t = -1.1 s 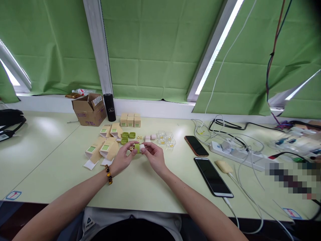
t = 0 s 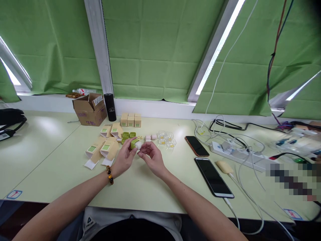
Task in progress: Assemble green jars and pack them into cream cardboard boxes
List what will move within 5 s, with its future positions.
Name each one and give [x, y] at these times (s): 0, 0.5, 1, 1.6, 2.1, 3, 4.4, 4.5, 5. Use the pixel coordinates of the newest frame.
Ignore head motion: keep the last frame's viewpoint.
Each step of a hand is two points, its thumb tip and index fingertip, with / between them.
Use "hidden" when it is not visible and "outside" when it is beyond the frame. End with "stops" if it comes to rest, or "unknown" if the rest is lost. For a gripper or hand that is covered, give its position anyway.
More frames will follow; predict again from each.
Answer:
green jar base: [134, 144] [139, 149] [137, 148] [136, 151] [136, 149] [131, 145] stops
small white cylindrical insert: [138, 145] [141, 151] [140, 150] [138, 151] [138, 151] [132, 142] stops
clear plastic cover with yellow label: [171, 144] [171, 144] [171, 144] [171, 144] [171, 144] hidden [142, 147] [143, 146] [147, 142]
left hand: [137, 147]/[137, 138] [139, 150]/[143, 146] [140, 149]/[144, 144] [143, 153]/[145, 145] [141, 150]/[144, 147] [128, 141]/[130, 142] [128, 141]/[131, 136] [128, 140]/[132, 136] [127, 140]/[131, 139]
right hand: [138, 152]/[142, 147] [140, 154]/[139, 146] [140, 154]/[138, 147] [141, 154]/[137, 145] [139, 154]/[136, 144] [160, 145]/[158, 145] [145, 144]/[141, 143] [142, 149]/[141, 142] [148, 147]/[149, 137]

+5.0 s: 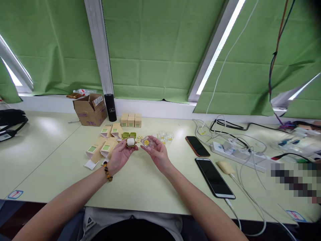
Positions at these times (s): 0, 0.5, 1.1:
right hand: [148, 147]/[149, 138] [151, 146]/[153, 133] [146, 153]/[146, 141]

